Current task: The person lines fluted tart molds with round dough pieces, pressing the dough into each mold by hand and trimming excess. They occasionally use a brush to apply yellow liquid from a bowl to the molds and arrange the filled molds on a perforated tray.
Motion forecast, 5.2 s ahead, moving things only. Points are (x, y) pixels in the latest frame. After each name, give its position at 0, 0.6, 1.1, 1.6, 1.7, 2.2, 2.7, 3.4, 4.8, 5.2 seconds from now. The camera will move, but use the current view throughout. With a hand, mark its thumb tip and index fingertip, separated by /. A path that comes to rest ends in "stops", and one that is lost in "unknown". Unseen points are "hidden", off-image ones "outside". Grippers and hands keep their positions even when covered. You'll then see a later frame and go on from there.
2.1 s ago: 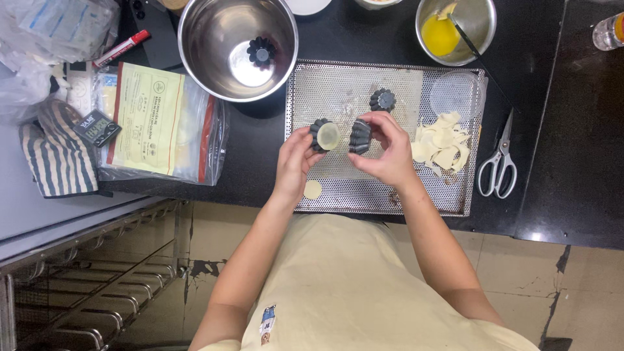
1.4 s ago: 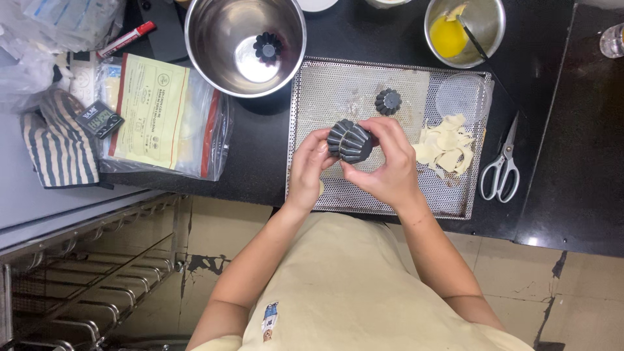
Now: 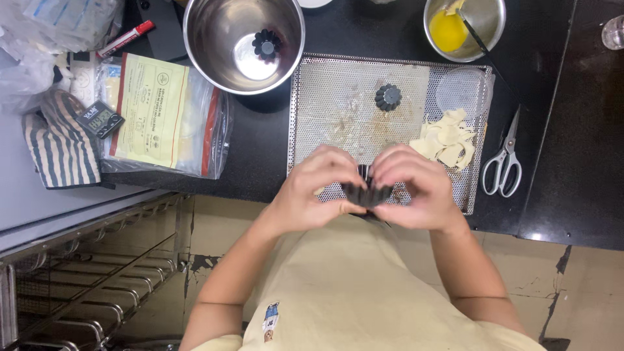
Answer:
dark fluted tart mold: (369, 192) (372, 254) (378, 253) (379, 250) (376, 235) (367, 219) (345, 168) (318, 125) stops
dark fluted tart mold: (388, 98) (388, 98) (388, 98) (388, 98) (388, 98) (388, 98) (388, 98) (398, 103) (376, 153) (380, 150)
dark fluted tart mold: hidden hidden hidden hidden hidden hidden hidden (398, 102) (370, 153) (372, 155)
left hand: (360, 213)/(356, 186) (351, 263)/(354, 251) (352, 258)/(367, 250) (357, 253)/(366, 246) (353, 247)/(364, 231) (344, 234)/(359, 223) (342, 185)/(342, 164) (325, 126)/(309, 112) (377, 175)/(379, 133) (375, 176)/(374, 135)
right hand: (369, 205)/(379, 184) (369, 261)/(374, 250) (386, 263)/(393, 250) (388, 271)/(390, 249) (384, 255)/(386, 230) (373, 238)/(379, 220) (361, 186)/(365, 146) (397, 105)/(383, 90) (380, 159)/(363, 139) (394, 157)/(369, 142)

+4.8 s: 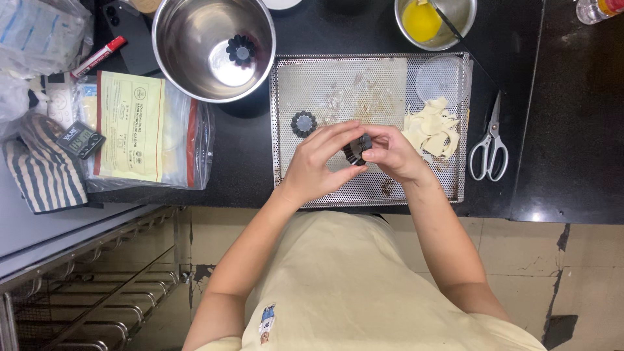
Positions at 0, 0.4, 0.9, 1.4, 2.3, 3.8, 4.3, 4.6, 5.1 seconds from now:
dark fluted tart mold: (360, 149) (364, 146) (394, 151) (397, 141) (382, 152) (373, 165) (373, 164) (375, 162) (374, 158)
dark fluted tart mold: (355, 149) (356, 151) (336, 156) (341, 153) hidden hidden hidden hidden hidden
left hand: (364, 171)/(361, 129) (361, 172)/(356, 131) (341, 185)/(332, 126) (347, 167)/(348, 140) (386, 148)/(385, 145) (382, 160)/(382, 152) (377, 155)/(374, 147) (376, 152)/(375, 145) (377, 143)/(377, 142)
right hand: (366, 154)/(348, 136) (379, 151)/(354, 139) (428, 156)/(373, 139) (397, 172)/(406, 117) (391, 176)/(379, 126) (383, 190)/(371, 137) (370, 186)/(376, 136) (370, 184)/(380, 135) (364, 179)/(388, 135)

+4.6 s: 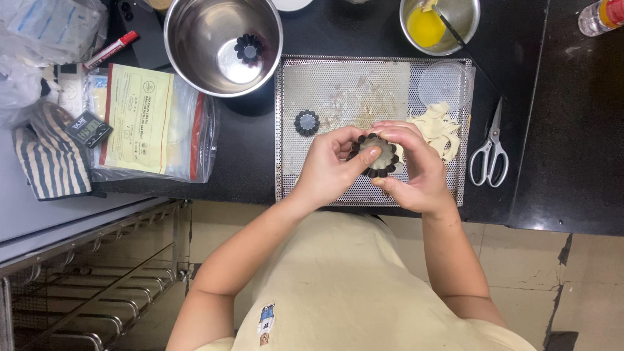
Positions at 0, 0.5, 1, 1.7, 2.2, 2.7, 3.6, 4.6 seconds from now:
dark fluted tart mold: (374, 155) (376, 152) (382, 152) (380, 154) (396, 146) (412, 146) (379, 167) (384, 180)
dark fluted tart mold: hidden hidden hidden hidden (340, 152) (339, 154) (371, 167) (378, 180)
left hand: (377, 152)/(377, 145) (378, 142)/(378, 142) (377, 154)/(380, 147) (381, 149)/(384, 145) (332, 155)/(334, 128) (336, 168)/(344, 143) (371, 198)/(374, 144) (372, 205)/(377, 158)
right hand: (369, 183)/(382, 134) (364, 177)/(389, 134) (365, 177)/(396, 135) (365, 180)/(395, 137) (388, 174)/(407, 125) (405, 169)/(417, 125) (375, 189)/(382, 148) (375, 200)/(385, 160)

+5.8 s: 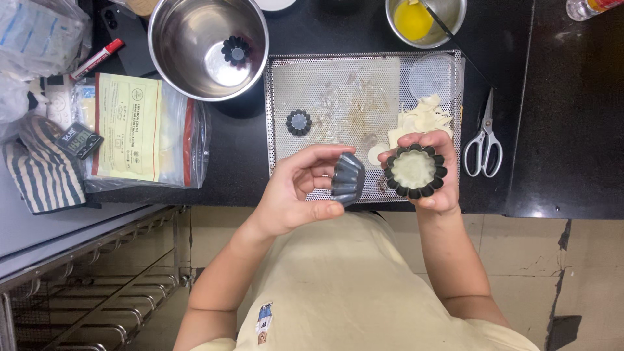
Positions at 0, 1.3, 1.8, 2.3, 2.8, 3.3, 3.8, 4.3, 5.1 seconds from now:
dark fluted tart mold: (414, 171) (398, 180) (405, 176) (378, 172) (380, 176) (419, 171) (408, 168) (402, 178) (402, 184)
dark fluted tart mold: (347, 178) (362, 240) (361, 186) (368, 172) (372, 176) (355, 177) (365, 177) (370, 232) (373, 238)
left hand: (342, 209)/(350, 148) (360, 267)/(373, 217) (363, 219)/(374, 152) (367, 205)/(368, 143) (369, 201)/(370, 149) (345, 207)/(355, 146) (365, 211)/(358, 147) (362, 257)/(378, 207) (363, 256)/(378, 216)
right hand: (424, 202)/(425, 143) (382, 208)/(413, 155) (383, 199)/(413, 148) (364, 193)/(378, 152) (368, 194)/(377, 156) (424, 203)/(422, 142) (407, 199)/(414, 142) (399, 208)/(415, 151) (397, 213)/(411, 157)

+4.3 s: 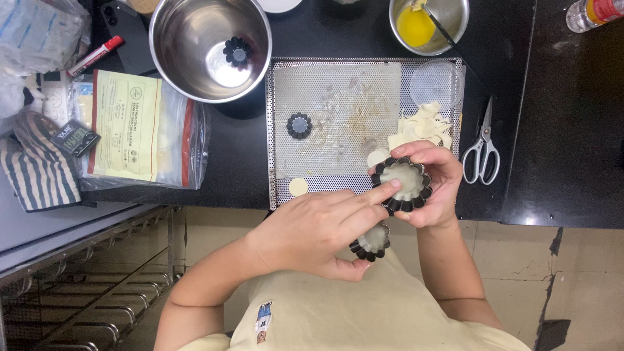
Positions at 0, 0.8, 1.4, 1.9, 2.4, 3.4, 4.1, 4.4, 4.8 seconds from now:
dark fluted tart mold: (402, 184) (401, 190) (399, 191) (395, 196) (398, 199) (394, 196) (380, 191) (394, 196) (423, 197)
dark fluted tart mold: (369, 239) (372, 245) (363, 254) (364, 260) (367, 265) (366, 257) (369, 191) (388, 198) (423, 197)
left hand: (361, 263)/(378, 213) (361, 262)/(377, 223) (357, 277)/(369, 231) (357, 284)/(369, 233) (357, 291)/(371, 238) (354, 286)/(380, 235) (372, 223)/(366, 162) (398, 230)/(382, 170) (405, 252)/(406, 194)
right hand: (397, 214)/(415, 158) (395, 220)/(411, 164) (391, 218)/(410, 166) (384, 219)/(407, 172) (391, 226)/(411, 174) (386, 223)/(405, 172) (369, 212)/(382, 175) (390, 223)/(410, 181) (415, 236)/(434, 167)

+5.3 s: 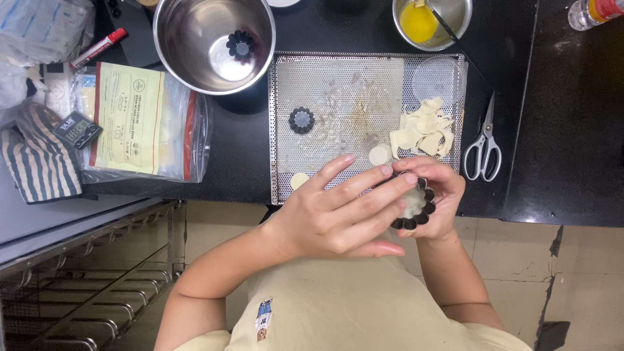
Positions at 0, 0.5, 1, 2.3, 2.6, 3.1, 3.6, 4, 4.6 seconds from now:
dark fluted tart mold: (301, 120) (301, 120) (301, 120) (301, 120) (301, 120) (301, 120) (301, 120) (307, 123) (308, 132)
dark fluted tart mold: (409, 202) (408, 198) (400, 191) (376, 179) (381, 176) (372, 177) (387, 137) (370, 128) (363, 112)
dark fluted tart mold: (409, 202) (408, 198) (400, 191) (376, 179) (381, 176) (372, 177) (387, 137) (370, 128) (363, 112)
left hand: (396, 247)/(391, 201) (395, 240)/(388, 185) (395, 240)/(381, 177) (380, 222)/(363, 167) (372, 222)/(354, 174) (374, 215)/(360, 168) (304, 150)/(295, 127) (310, 136)/(309, 113) (291, 127)/(319, 123)
right hand: (400, 236)/(415, 170) (399, 230)/(415, 167) (391, 222)/(408, 161) (367, 206)/(387, 158) (374, 205)/(392, 153) (367, 205)/(382, 158) (381, 148)/(393, 120) (359, 137)/(375, 112) (346, 140)/(363, 102)

